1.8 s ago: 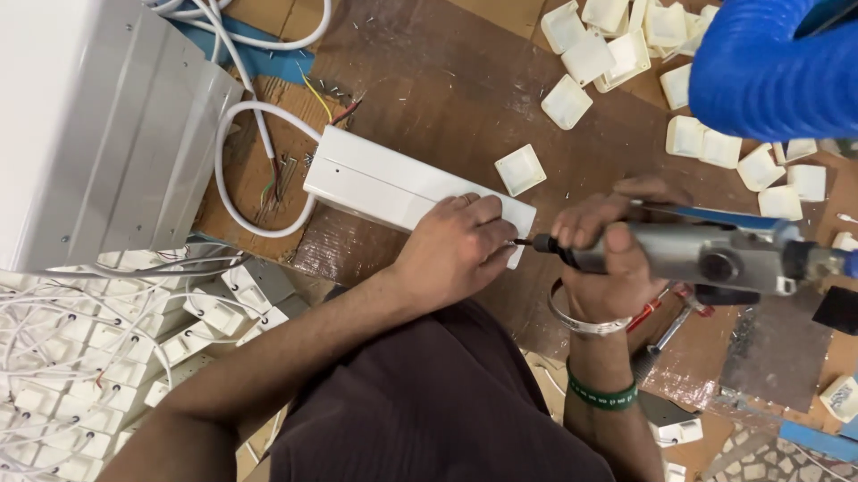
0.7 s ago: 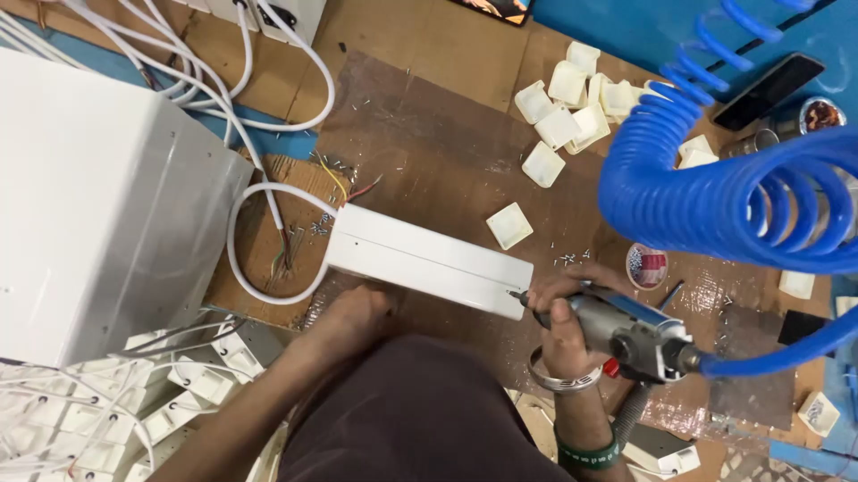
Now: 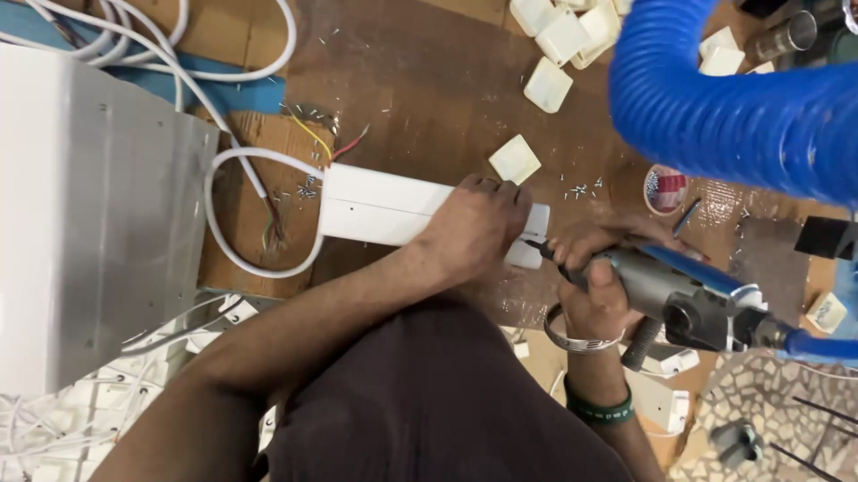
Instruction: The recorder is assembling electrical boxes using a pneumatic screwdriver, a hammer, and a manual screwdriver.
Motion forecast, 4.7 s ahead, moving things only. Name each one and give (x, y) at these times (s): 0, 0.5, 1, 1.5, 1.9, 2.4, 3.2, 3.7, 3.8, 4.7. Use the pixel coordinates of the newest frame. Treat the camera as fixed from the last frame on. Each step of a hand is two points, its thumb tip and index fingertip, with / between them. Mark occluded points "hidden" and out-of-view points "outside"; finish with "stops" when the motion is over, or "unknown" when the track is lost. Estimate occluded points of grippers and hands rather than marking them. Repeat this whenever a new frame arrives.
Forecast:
white rectangular electrical box with cable: (434, 217) (437, 222) (430, 229) (428, 224) (429, 223) (428, 221) (424, 216) (433, 208) (436, 203) (433, 190)
silver pneumatic screwdriver with blue coiled hose: (657, 292) (613, 315) (580, 288) (580, 286) (582, 288) (576, 281) (583, 290) (709, 280) (751, 307) (766, 355)
left hand: (512, 260)/(508, 204) (508, 268)/(508, 205) (497, 236)/(502, 210) (496, 236)/(504, 203) (499, 244)/(502, 201) (499, 235)/(500, 200) (497, 229)/(496, 195) (513, 261)/(520, 189) (523, 263)/(527, 189) (451, 267)/(450, 258)
right hand: (594, 266)/(615, 216) (557, 295)/(580, 256) (546, 285)/(570, 252) (550, 275)/(573, 255) (554, 274)/(583, 257) (553, 268)/(582, 250) (557, 274)/(582, 271) (692, 262)/(712, 221) (790, 294)/(768, 258) (720, 321)/(744, 286)

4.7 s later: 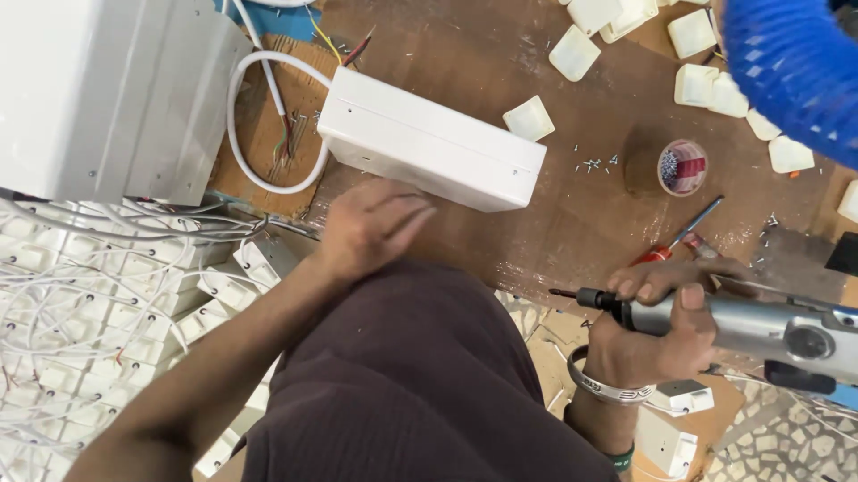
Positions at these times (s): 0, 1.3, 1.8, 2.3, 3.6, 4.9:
silver pneumatic screwdriver with blue coiled hose: (737, 329) (703, 289) (685, 288) (695, 300) (618, 258) (558, 195)
left hand: (430, 216)/(429, 205) (360, 184)/(354, 177) (363, 183)/(352, 176) (349, 205)/(341, 197) (357, 185)/(356, 170) (379, 208)/(399, 203)
right hand: (691, 288)/(724, 259) (648, 265)/(685, 231) (625, 268)/(659, 241) (640, 276)/(693, 251) (571, 239)/(593, 208) (511, 192)/(524, 141)

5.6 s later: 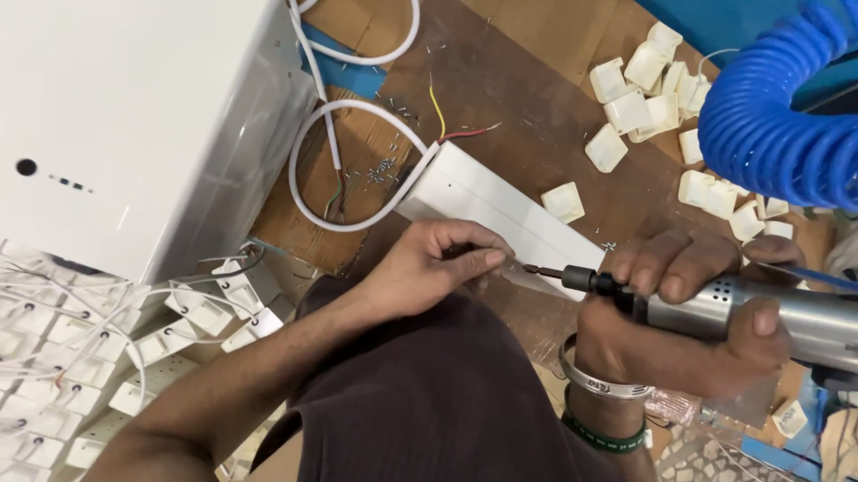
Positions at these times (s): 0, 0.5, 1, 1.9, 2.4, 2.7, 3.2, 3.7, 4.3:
silver pneumatic screwdriver with blue coiled hose: (764, 316) (764, 307) (766, 291) (739, 285) (743, 285) (746, 284) (699, 272) (701, 257) (630, 185)
small metal screw: (515, 262) (522, 270) (517, 265) (492, 272) (496, 269) (501, 271) (477, 267) (485, 258) (455, 196)
left hand: (501, 263)/(511, 262) (510, 272)/(518, 269) (510, 268)/(513, 256) (478, 273)/(483, 264) (483, 271)/(499, 266) (488, 279)/(502, 270) (482, 279)/(495, 226) (478, 271)/(480, 202) (459, 213)/(439, 154)
right hand: (762, 305)/(755, 244) (769, 301)/(742, 243) (779, 293)/(734, 250) (736, 276)/(717, 222) (717, 278)/(700, 219) (716, 281)/(694, 224) (676, 256)/(666, 211) (670, 250)/(672, 200) (569, 179)/(592, 130)

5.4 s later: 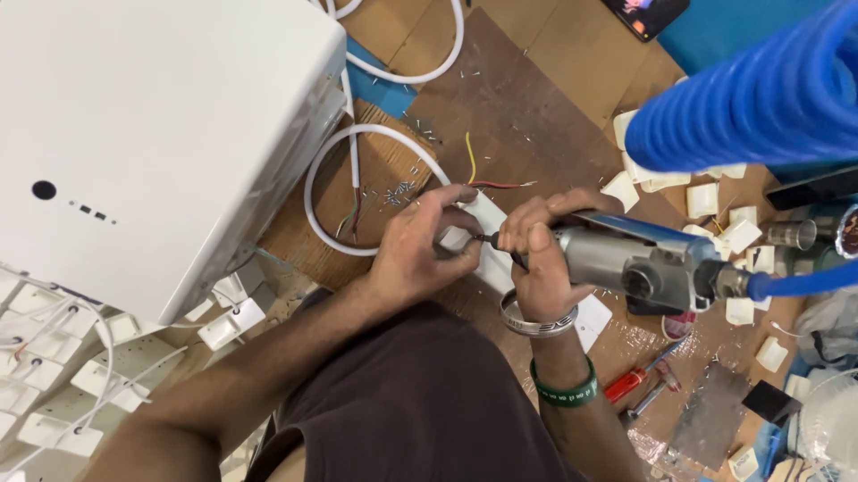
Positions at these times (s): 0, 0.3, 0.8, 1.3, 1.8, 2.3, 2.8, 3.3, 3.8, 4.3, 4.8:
white rectangular electrical box with cable: (523, 272) (521, 270) (517, 272) (514, 278) (504, 276) (506, 266) (521, 283) (518, 270) (509, 272) (504, 282) (497, 268)
silver pneumatic screwdriver with blue coiled hose: (617, 261) (609, 264) (599, 298) (595, 301) (614, 283) (613, 253) (744, 433) (742, 472) (693, 471) (651, 448) (645, 395)
left hand: (475, 247)/(464, 192) (474, 249)/(462, 195) (474, 247)/(460, 192) (475, 245)/(459, 189) (473, 250)/(458, 190) (466, 249)/(454, 190) (482, 243)/(471, 202) (458, 203)/(460, 195) (447, 214)/(439, 195) (433, 217)/(433, 199) (423, 210)/(425, 192)
right hand: (533, 229)/(564, 202) (524, 230)/(552, 216) (514, 246)/(545, 234) (515, 238)/(547, 227) (543, 229)/(569, 217) (545, 218)/(580, 192) (724, 383)/(682, 379) (734, 425)/(696, 397) (700, 453)/(661, 445) (643, 447)/(634, 439) (618, 386)/(651, 389)

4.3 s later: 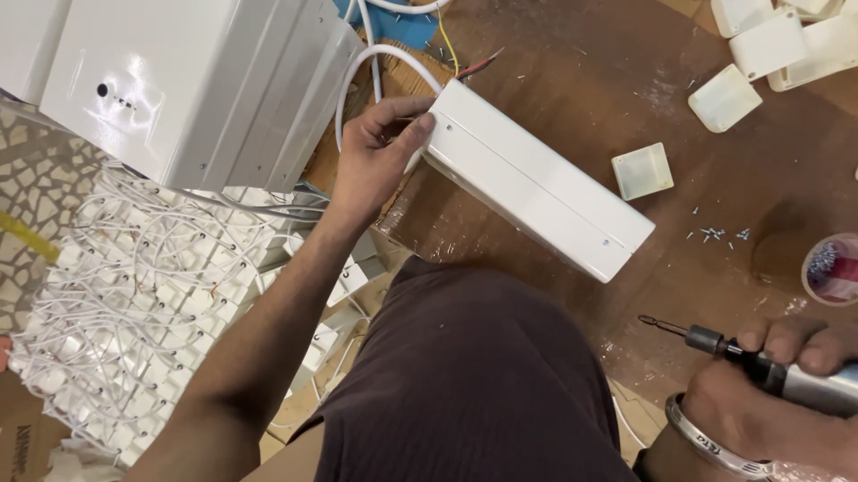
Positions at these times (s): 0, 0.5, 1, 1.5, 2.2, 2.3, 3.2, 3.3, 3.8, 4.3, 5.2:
white rectangular electrical box with cable: (536, 181) (528, 168) (533, 164) (524, 164) (523, 174) (526, 173) (517, 165) (518, 166) (516, 164) (503, 164) (522, 164)
silver pneumatic screwdriver with blue coiled hose: (818, 386) (813, 313) (690, 269) (684, 280) stops
red-handled manual screwdriver: (808, 291) (808, 291) (808, 291) (857, 325) outside (813, 178) (494, 85) (507, 84) (392, 95) (369, 71) (364, 104)
small metal screw: (448, 129) (448, 129) (448, 129) hidden hidden hidden (462, 130) (467, 128) (442, 128) (454, 127) hidden
left hand: (427, 122)/(430, 105) (418, 119)/(421, 100) (430, 114)/(432, 100) (423, 123)/(424, 108) (451, 155)/(451, 129) (453, 154)/(451, 130) (468, 144)/(468, 126) (469, 143)/(469, 126) (467, 140)/(465, 122) (460, 147)/(467, 99) (477, 145)/(476, 127)
right hand: (816, 390)/(801, 380) (773, 308)/(840, 308) (662, 275)/(719, 267) (772, 329)/outside outside outside (771, 26)/(564, 66) (799, 24)/(572, 84) (520, 31)/(495, 98) outside/(486, 73) outside/(538, 141)

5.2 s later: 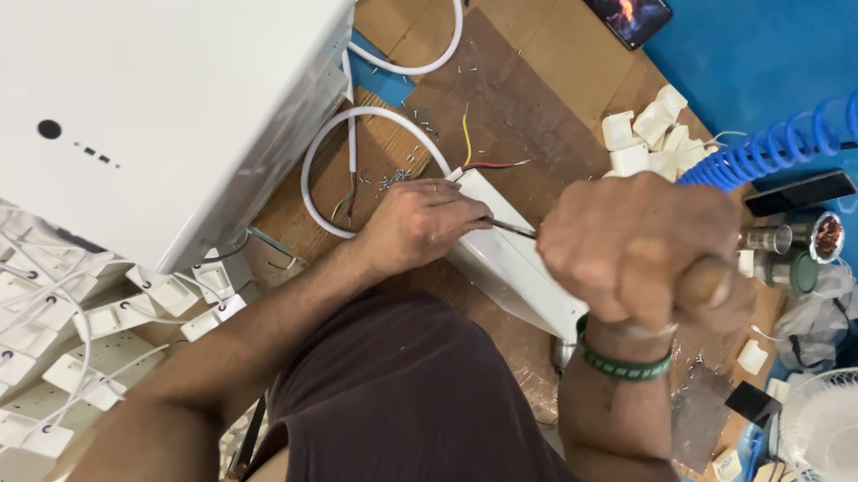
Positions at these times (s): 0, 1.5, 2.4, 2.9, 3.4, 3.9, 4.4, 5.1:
white rectangular electrical box with cable: (512, 254) (520, 260) (512, 255) (517, 261) (511, 256) (518, 254) (519, 267) (534, 275)
red-handled manual screwdriver: (570, 244) (591, 247) (610, 245) (583, 243) (578, 238) (589, 263) (606, 243) (614, 284)
left hand: (472, 225)/(479, 212) (475, 229)/(488, 216) (475, 223)/(483, 213) (470, 230)/(486, 216) (475, 228)/(483, 216) (481, 224)/(487, 212) (476, 216)/(480, 202) (481, 217)/(491, 200)
right hand: (753, 245)/(659, 297) (748, 313)/(667, 322) (763, 270)/(614, 257) (687, 325)/(618, 291) (788, 266)/(637, 271) (732, 270)/(637, 242) (741, 211)/(669, 159) (721, 224)/(664, 192)

